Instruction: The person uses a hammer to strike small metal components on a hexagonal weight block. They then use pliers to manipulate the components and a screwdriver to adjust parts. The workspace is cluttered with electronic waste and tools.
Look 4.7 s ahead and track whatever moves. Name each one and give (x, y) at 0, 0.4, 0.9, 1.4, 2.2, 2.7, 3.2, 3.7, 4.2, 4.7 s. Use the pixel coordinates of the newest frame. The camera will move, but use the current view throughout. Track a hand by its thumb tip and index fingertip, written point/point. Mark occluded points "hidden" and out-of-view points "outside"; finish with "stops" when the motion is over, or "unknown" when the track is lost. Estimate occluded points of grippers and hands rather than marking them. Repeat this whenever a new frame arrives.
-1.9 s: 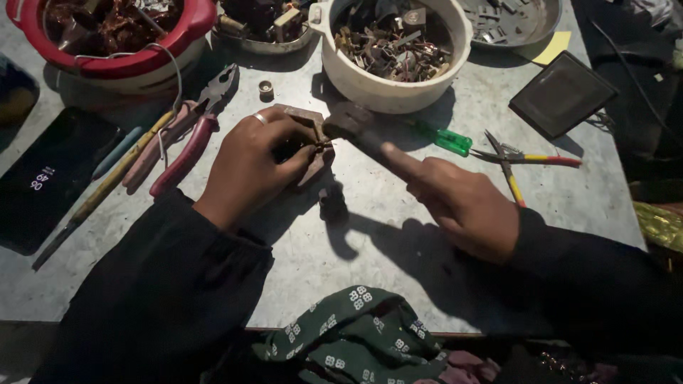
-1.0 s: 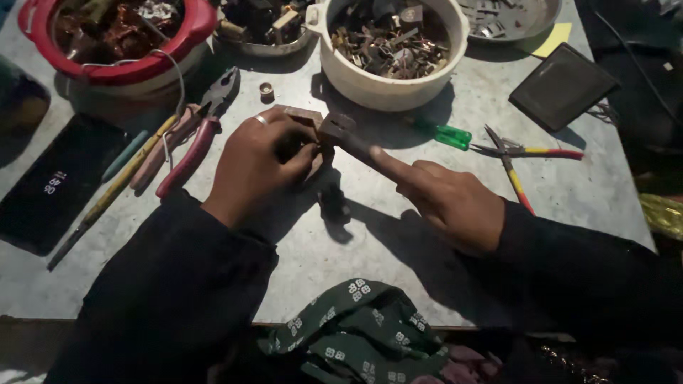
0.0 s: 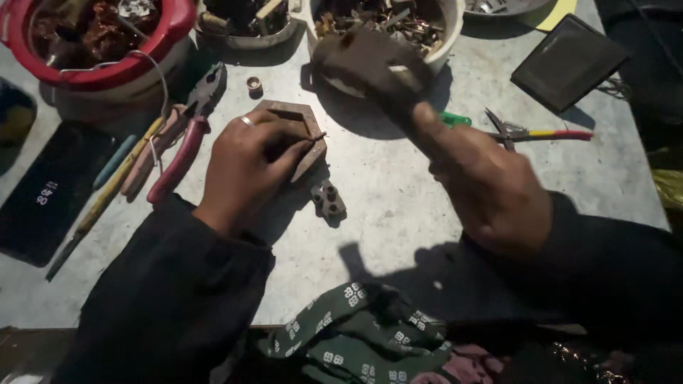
dark claw hammer: (401, 107) (400, 105) (373, 140) (396, 162) (396, 162) (396, 162) (396, 162) (375, 150) (392, 125) (401, 116)
small metal pin component: (318, 138) (314, 139) (307, 136) (364, 216) (366, 217) (371, 227) (374, 223) (340, 178) (306, 136) (325, 135)
left hand: (305, 146)/(302, 135) (300, 149)/(297, 138) (295, 150)/(291, 134) (341, 224)/(350, 206) (360, 227)/(355, 211) (361, 233)/(359, 213) (364, 232)/(365, 207) (299, 167)/(310, 138) (296, 141)/(296, 119) (308, 135)/(309, 127)
right hand: (432, 182)/(403, 120) (424, 181)/(398, 116) (423, 180)/(383, 137) (378, 222)/(367, 217) (385, 229)/(376, 218) (380, 230)/(366, 237) (380, 226)/(365, 228) (396, 190)/(384, 155) (420, 165)/(403, 114) (424, 174)/(407, 112)

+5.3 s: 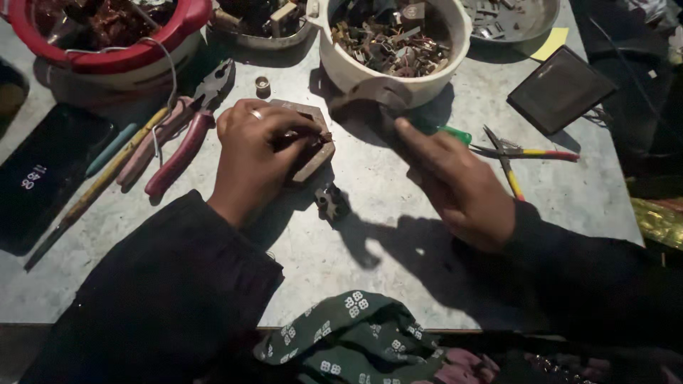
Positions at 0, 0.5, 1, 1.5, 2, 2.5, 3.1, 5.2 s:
dark claw hammer: (393, 126) (384, 148) (387, 148) (373, 154) (389, 137) (375, 150) (379, 148) hidden
small metal pin component: (324, 137) (320, 138) (324, 138) (322, 141) (324, 140) (323, 141) (326, 143) (340, 106)
left hand: (309, 139)/(314, 128) (308, 143)/(308, 127) (313, 146)/(311, 132) (313, 145)/(310, 130) (317, 143)/(312, 129) (318, 148)/(313, 133) (317, 151)/(316, 137) (328, 116)/(320, 88)
right hand: (419, 179)/(407, 118) (407, 189)/(389, 137) (403, 190)/(385, 144) (402, 193)/(379, 145) (407, 184)/(390, 133) (407, 194)/(382, 146) (411, 191)/(389, 131) unknown

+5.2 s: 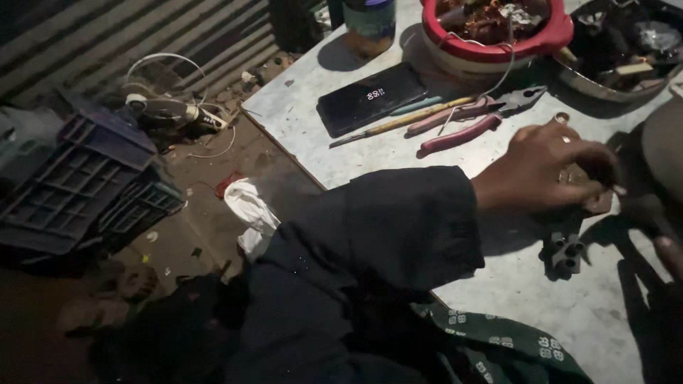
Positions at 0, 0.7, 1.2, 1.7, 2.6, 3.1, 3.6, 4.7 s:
dark claw hammer: hidden (678, 290) outside stops
small metal pin component: (618, 190) (628, 268) (637, 335) (641, 348) (659, 332) (657, 337) (676, 326) outside
left hand: (594, 191)/(608, 162) (624, 316)/(657, 322) (611, 313)/(656, 316) (627, 350)/(629, 336) (620, 328)/(645, 317) (617, 328)/(645, 322) (645, 322)/(668, 311) outside

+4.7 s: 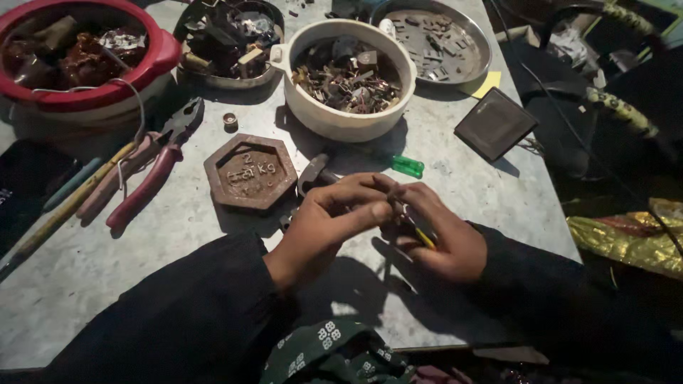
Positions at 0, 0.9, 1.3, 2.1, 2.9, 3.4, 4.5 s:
small metal pin component: (392, 202) (390, 218) (386, 223) (382, 227) (381, 217) (384, 224) hidden
left hand: (378, 207)/(392, 203) (380, 228)/(387, 217) (380, 233)/(383, 220) (378, 234)/(391, 232) (376, 228)/(372, 219) (376, 232)/(389, 239) (376, 234)/(369, 217)
right hand: (399, 248)/(391, 194) (410, 243)/(398, 190) (416, 245)/(401, 201) (420, 249)/(401, 206) (405, 247)/(394, 216) (420, 243)/(404, 204) (413, 239)/(403, 198)

